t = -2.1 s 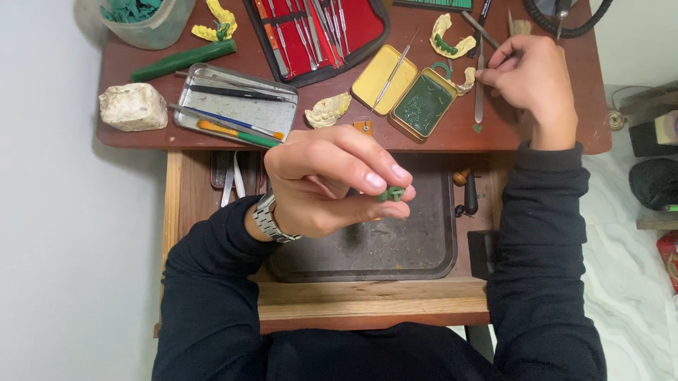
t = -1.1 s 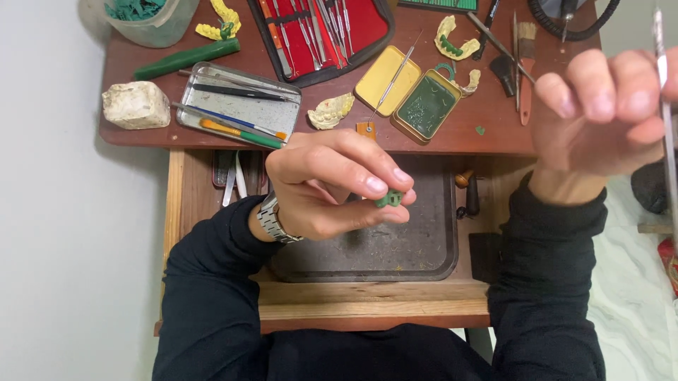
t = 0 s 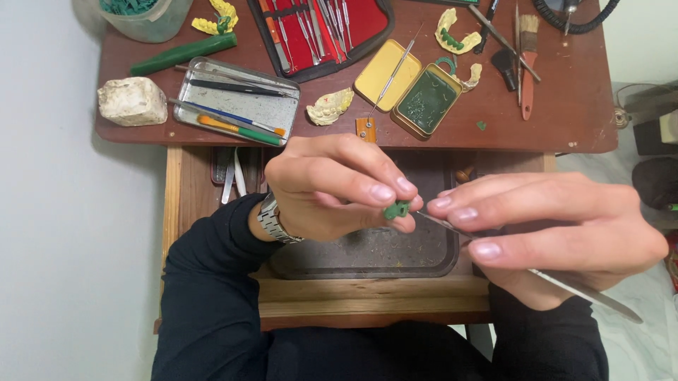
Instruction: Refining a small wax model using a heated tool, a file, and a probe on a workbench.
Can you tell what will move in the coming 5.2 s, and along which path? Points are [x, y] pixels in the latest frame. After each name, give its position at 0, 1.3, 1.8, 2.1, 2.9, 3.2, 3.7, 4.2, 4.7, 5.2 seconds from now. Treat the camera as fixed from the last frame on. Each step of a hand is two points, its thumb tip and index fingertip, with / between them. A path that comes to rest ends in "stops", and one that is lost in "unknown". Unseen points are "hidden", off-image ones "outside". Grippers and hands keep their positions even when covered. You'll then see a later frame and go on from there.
small green wax model: [396, 211] [406, 217] [407, 218] [406, 216] [405, 215] [407, 219] stops
steel scalpel: [530, 270] [529, 292] [527, 294] [519, 294] [536, 275] stops
left hand: [399, 221]/[384, 202] [407, 235]/[399, 208] [408, 236]/[401, 209] [409, 235]/[400, 206] [402, 226]/[388, 217] stops
right hand: [464, 262]/[480, 258] [457, 262]/[458, 267] [453, 259]/[459, 265] [450, 263]/[458, 270] [471, 266]/[485, 255] [467, 265]/[481, 252] [463, 265]/[477, 252] [461, 265]/[472, 252] [462, 263]/[475, 251] [465, 276]/[474, 252]

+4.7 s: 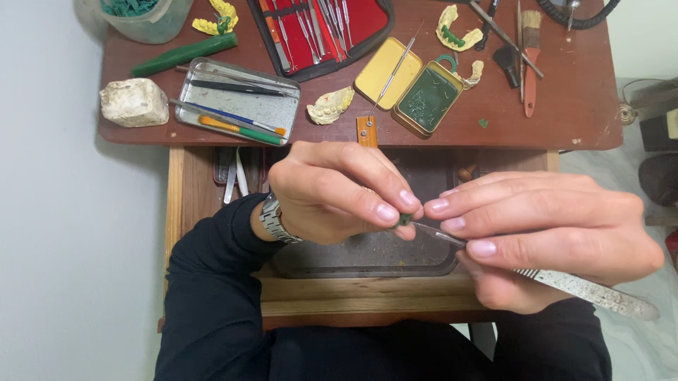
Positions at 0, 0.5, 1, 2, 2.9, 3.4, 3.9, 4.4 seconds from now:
steel scalpel: [535, 275] [535, 275] [533, 274] [534, 287] [530, 290] [537, 281] stops
right hand: [462, 263]/[475, 250] [464, 276]/[474, 252] [458, 257]/[474, 253] [470, 290]/[473, 267] [466, 294]/[468, 266] [470, 290]/[473, 259] stops

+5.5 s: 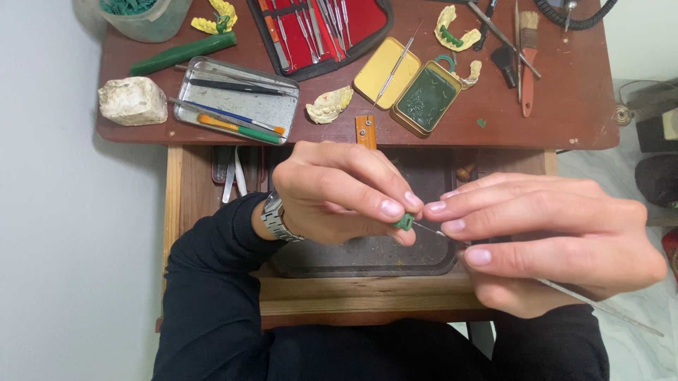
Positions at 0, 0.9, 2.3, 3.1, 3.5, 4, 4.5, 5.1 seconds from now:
left hand: [406, 236]/[394, 213] [405, 229]/[393, 225] [406, 234]/[396, 222] [406, 238]/[389, 219] [410, 231]/[388, 219] [409, 232]/[394, 222] stops
right hand: [465, 285]/[473, 259] [468, 293]/[474, 263] [469, 293]/[471, 264] [476, 287]/[488, 269] [462, 281]/[491, 267] [457, 285]/[470, 263] [455, 280]/[471, 261] [452, 275]/[471, 262]

